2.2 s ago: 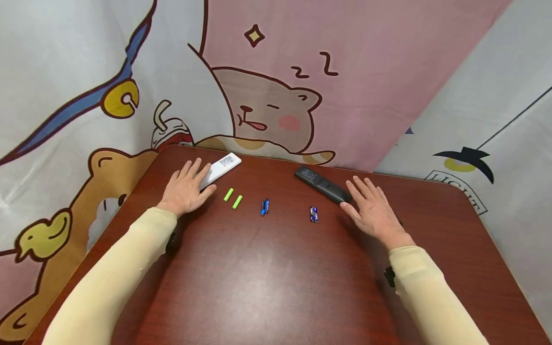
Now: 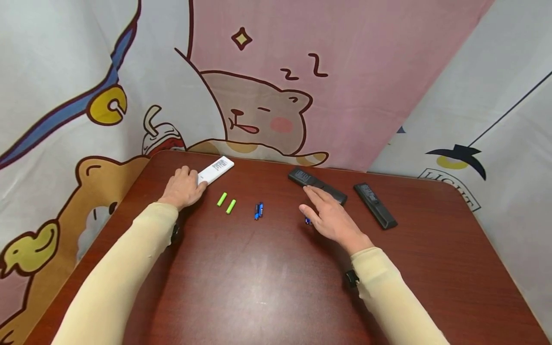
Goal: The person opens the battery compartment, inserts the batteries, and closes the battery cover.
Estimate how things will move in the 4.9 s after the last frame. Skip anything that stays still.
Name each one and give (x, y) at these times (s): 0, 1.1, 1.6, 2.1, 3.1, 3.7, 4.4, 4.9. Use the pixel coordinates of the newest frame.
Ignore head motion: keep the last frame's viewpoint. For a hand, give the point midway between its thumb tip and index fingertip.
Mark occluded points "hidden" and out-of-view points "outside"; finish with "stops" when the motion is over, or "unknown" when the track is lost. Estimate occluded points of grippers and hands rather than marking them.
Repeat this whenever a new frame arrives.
white remote control: (213, 172) (212, 173) (211, 176) (217, 174) (230, 177) (241, 180) (250, 181) (253, 179)
white battery cover: hidden hidden hidden (210, 192) (225, 199) (235, 201) (245, 203) (250, 201)
left hand: (203, 180) (207, 182) (209, 179) (217, 177) (236, 176) (244, 175) (251, 177) (256, 176)
right hand: (309, 198) (300, 198) (296, 196) (293, 194) (287, 195) (279, 196) (270, 199) (268, 198)

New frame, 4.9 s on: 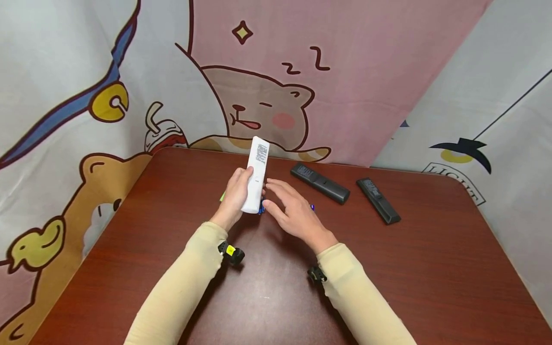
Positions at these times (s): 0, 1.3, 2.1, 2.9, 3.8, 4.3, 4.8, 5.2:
white battery cover: (252, 197) (254, 199) (259, 200) (260, 201) (262, 199) (268, 198) (277, 198) (288, 200)
left hand: (258, 172) (257, 171) (265, 173) (267, 178) (264, 175) stops
right hand: (270, 194) (263, 195) (273, 186) (272, 188) (273, 189) (279, 189) (288, 189) (299, 190)

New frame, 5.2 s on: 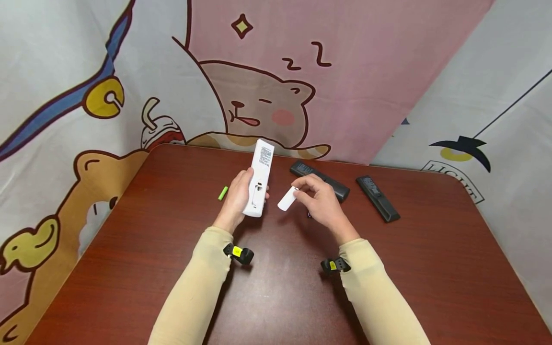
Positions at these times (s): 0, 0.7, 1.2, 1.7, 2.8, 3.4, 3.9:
white battery cover: (288, 198) (306, 205) (317, 212) (324, 219) (326, 224) stops
right hand: (299, 189) (317, 196) (326, 202) (332, 209) (334, 214) (331, 211) (321, 209)

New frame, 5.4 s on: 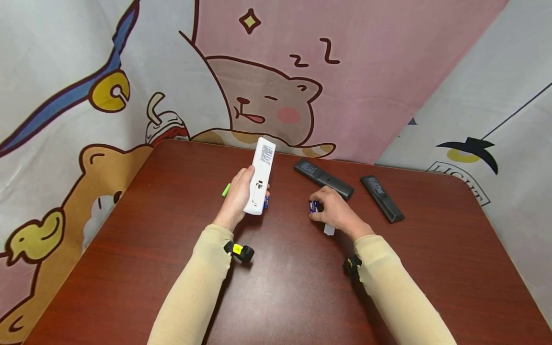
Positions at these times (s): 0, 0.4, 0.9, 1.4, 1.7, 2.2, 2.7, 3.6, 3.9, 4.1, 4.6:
purple battery: (312, 207) (312, 205) (313, 202) (313, 200) (310, 197) (303, 194) (295, 193) (276, 196) (273, 197) stops
right hand: (316, 209) (316, 207) (316, 204) (317, 201) (315, 198) (307, 196) (299, 195) (281, 198) (277, 201) stops

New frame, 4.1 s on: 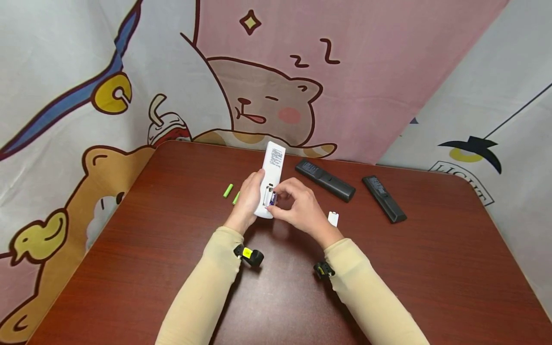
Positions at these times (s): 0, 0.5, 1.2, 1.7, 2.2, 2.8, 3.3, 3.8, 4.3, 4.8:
right hand: (277, 202) (275, 201) (276, 201) (280, 203) (278, 203) (279, 200) (282, 200) (298, 196) (309, 193) (316, 195)

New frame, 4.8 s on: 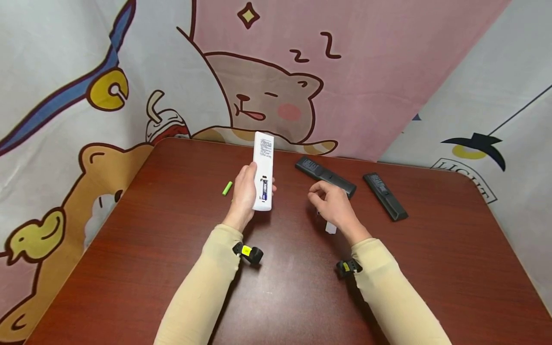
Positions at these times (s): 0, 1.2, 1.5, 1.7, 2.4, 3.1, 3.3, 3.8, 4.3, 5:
purple battery: hidden hidden hidden hidden (314, 197) (311, 196) (310, 196) (308, 197) (305, 197) (296, 198)
right hand: (316, 193) (324, 203) (325, 204) (325, 204) (320, 198) (318, 193) (318, 192) (315, 191) (312, 191) (303, 193)

